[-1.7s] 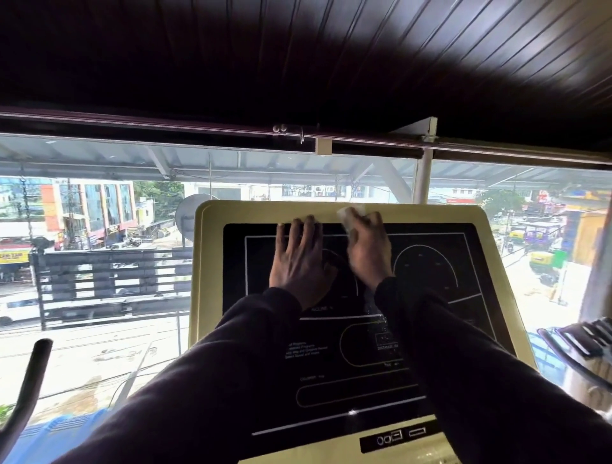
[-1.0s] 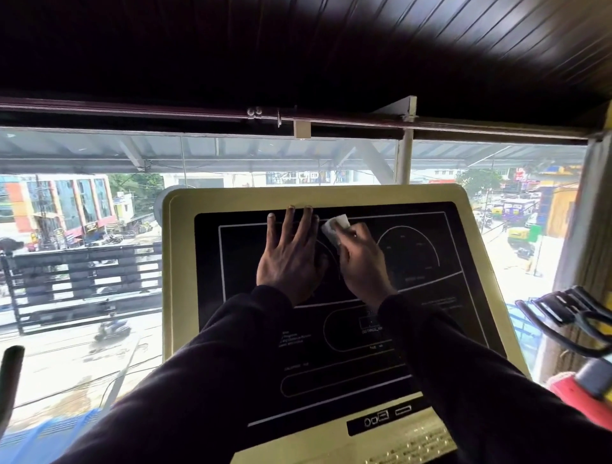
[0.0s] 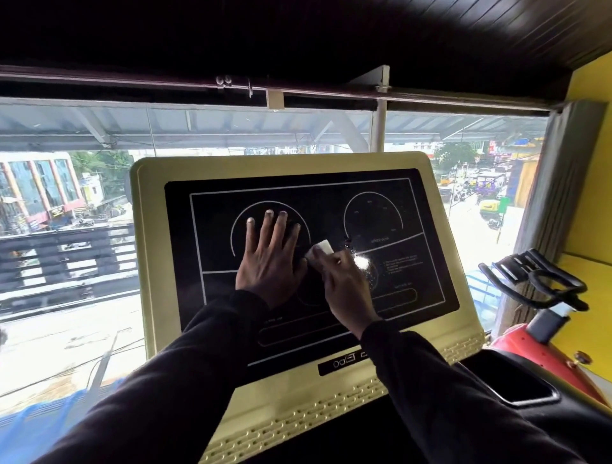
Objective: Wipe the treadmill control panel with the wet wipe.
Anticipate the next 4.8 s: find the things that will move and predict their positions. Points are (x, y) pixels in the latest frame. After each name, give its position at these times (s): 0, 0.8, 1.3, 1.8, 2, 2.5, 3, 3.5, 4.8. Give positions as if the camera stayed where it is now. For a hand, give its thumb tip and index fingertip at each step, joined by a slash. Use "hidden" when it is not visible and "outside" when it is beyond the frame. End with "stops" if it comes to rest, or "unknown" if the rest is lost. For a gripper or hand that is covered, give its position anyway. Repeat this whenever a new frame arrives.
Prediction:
white wet wipe: (318, 253) (352, 282) (348, 310) (368, 333) (351, 360) (361, 391) (393, 362) (384, 338) (362, 267)
left hand: (303, 258)/(291, 227) (311, 273)/(306, 246) (317, 297)/(311, 262) (333, 322)/(327, 286) (339, 332)/(329, 293) (343, 334)/(330, 294) (345, 335)/(331, 296) (345, 335)/(329, 297) (339, 270)/(324, 242)
right hand: (328, 268)/(319, 248) (359, 299)/(351, 275) (352, 332)/(342, 308) (377, 349)/(371, 328) (361, 373)/(354, 366) (372, 397)/(368, 397) (400, 370)/(396, 364) (383, 349)/(374, 342) (362, 272)/(356, 266)

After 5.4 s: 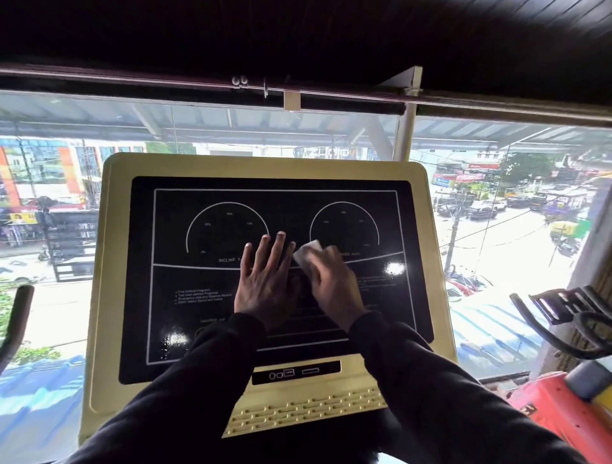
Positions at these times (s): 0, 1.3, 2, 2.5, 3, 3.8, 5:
white wet wipe: (307, 253) (310, 198) (301, 178) (339, 170) (321, 204) (353, 250) (363, 299)
left hand: (297, 278)/(289, 247) (297, 215)/(284, 182) (302, 214)/(286, 179) (305, 217)/(295, 185) (308, 222)/(296, 185) (315, 264)/(306, 223) (316, 289)/(311, 255)
right hand: (309, 263)/(303, 251) (317, 211)/(308, 195) (307, 194)/(297, 169) (341, 181)/(340, 158) (327, 215)/(323, 198) (355, 259)/(354, 242) (369, 310)/(363, 291)

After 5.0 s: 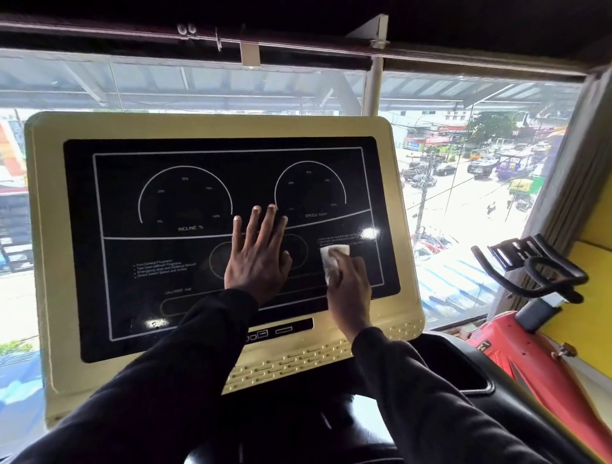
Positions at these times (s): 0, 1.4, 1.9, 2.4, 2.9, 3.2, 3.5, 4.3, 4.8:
white wet wipe: (333, 258) (288, 351) (355, 338) (360, 312) (324, 288) (324, 256) (329, 233) (310, 192) (312, 150)
left hand: (284, 252)/(278, 218) (303, 290)/(297, 255) (303, 293)/(297, 256) (307, 295)/(297, 259) (304, 280)/(296, 248) (299, 261)/(287, 227) (298, 260)/(286, 228) (296, 231)/(282, 196) (296, 199)/(279, 162)
right hand: (338, 268)/(332, 251) (293, 354)/(284, 343) (363, 343)/(360, 339) (364, 323)/(357, 316) (334, 294)/(322, 289) (329, 264)/(320, 257) (329, 245)/(321, 235) (321, 198)/(313, 186) (318, 161)/(311, 147)

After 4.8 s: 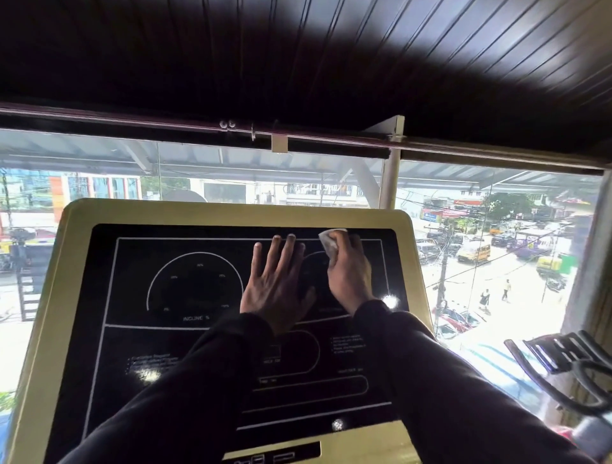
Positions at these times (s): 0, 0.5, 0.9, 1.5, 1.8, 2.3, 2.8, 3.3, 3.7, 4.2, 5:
white wet wipe: (330, 241) (344, 218) (362, 226) (342, 272) (349, 296) (371, 328) (369, 363) (377, 391) (380, 420) (349, 461) outside
left hand: (311, 292)/(296, 251) (327, 275)/(312, 235) (331, 277)/(319, 243) (332, 279)/(319, 243) (334, 281)/(322, 240) (334, 339)/(326, 301) (335, 340)/(327, 299) (342, 372)/(338, 333) (346, 388)/(339, 343) (347, 388)/(341, 342) (346, 393)/(340, 346)
right hand: (335, 252)/(329, 238) (358, 222)/(352, 210) (369, 234)/(363, 219) (356, 280)/(347, 268) (357, 308)/(347, 294) (369, 339)/(360, 325) (376, 379)/(364, 363) (376, 411)/(367, 391) (380, 446)/(374, 428) outside/(348, 458) outside

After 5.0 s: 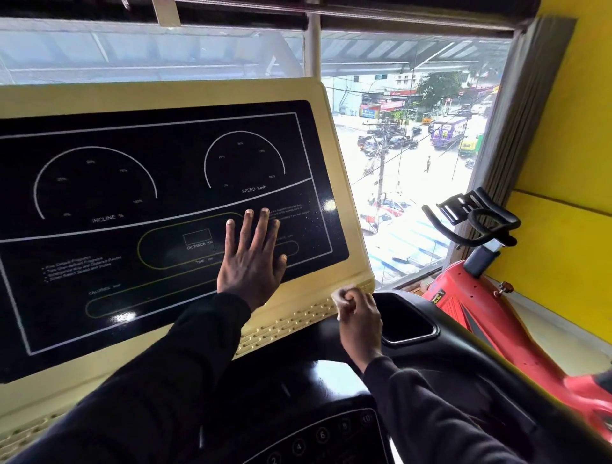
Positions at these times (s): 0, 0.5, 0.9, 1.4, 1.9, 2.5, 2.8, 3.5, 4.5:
white wet wipe: (341, 298) (312, 293) (339, 266) (314, 258) (318, 234) (306, 208) (290, 195) (273, 164) (289, 97)
left hand: (279, 256)/(269, 220) (282, 254)/(268, 221) (281, 255)/(268, 222) (281, 256)/(269, 224) (266, 237)/(253, 204) (265, 226)/(254, 201) (259, 210)/(244, 178) (256, 188)/(236, 151) (270, 151)/(259, 111)
right hand: (346, 306)/(341, 297) (323, 304)/(320, 297) (338, 282)/(333, 271) (329, 268)/(307, 265) (308, 251)/(301, 234) (313, 218)/(304, 205) (298, 200)/(289, 195) (284, 166)/(275, 160) (301, 110)/(293, 92)

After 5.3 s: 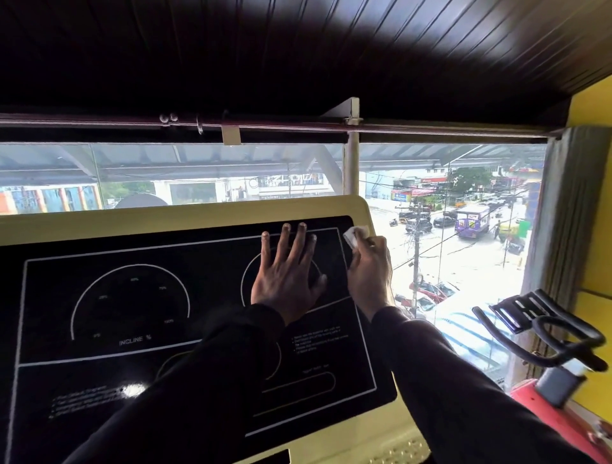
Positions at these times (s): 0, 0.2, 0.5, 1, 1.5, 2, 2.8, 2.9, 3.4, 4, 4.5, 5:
white wet wipe: (355, 236) (341, 254) (332, 274) (372, 289) (355, 308) (365, 333) (411, 381) (397, 393) (368, 450) (419, 451) outside outside
left hand: (323, 275)/(307, 236) (324, 274)/(308, 234) (323, 276)/(312, 248) (327, 310)/(318, 271) (329, 310)/(320, 268) (340, 346)/(330, 307) (352, 389)/(346, 342) (357, 405)/(347, 353) (363, 422)/(350, 363) (353, 450)/(347, 384) outside/(298, 414) outside/(243, 450)
right hand: (356, 253)/(351, 233) (358, 269)/(348, 250) (340, 292)/(328, 275) (374, 295)/(368, 284) (362, 330)/(350, 305) (385, 352)/(374, 325) (413, 407)/(411, 373) (401, 421)/(396, 384) (397, 459)/(384, 438) outside/(413, 457) outside outside

